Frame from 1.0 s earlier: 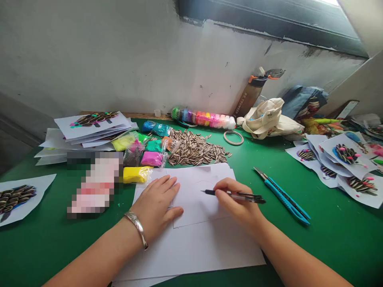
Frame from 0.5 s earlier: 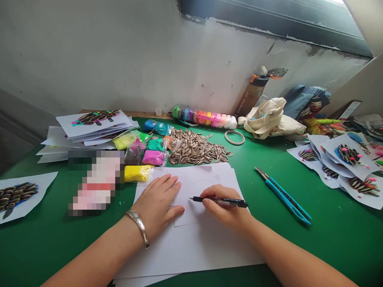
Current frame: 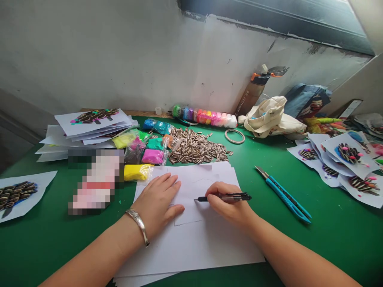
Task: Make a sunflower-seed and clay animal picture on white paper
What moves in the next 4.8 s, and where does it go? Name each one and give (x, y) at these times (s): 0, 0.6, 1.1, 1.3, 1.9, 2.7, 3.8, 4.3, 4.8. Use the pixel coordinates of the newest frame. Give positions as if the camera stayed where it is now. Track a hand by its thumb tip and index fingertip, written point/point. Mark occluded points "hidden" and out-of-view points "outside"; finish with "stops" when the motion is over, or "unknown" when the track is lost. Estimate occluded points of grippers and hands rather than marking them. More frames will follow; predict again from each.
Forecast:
black pen: (223, 198) (237, 186) (243, 179) (243, 179) (227, 197) (213, 204) (213, 205) (211, 206) (210, 208)
right hand: (212, 197)/(208, 202) (227, 188)/(228, 194) (232, 181)/(234, 186) (231, 179)/(233, 185) (214, 194)/(209, 194) (200, 201)/(194, 199) (199, 202)/(193, 199) (198, 203)/(193, 204) (197, 206)/(191, 207)

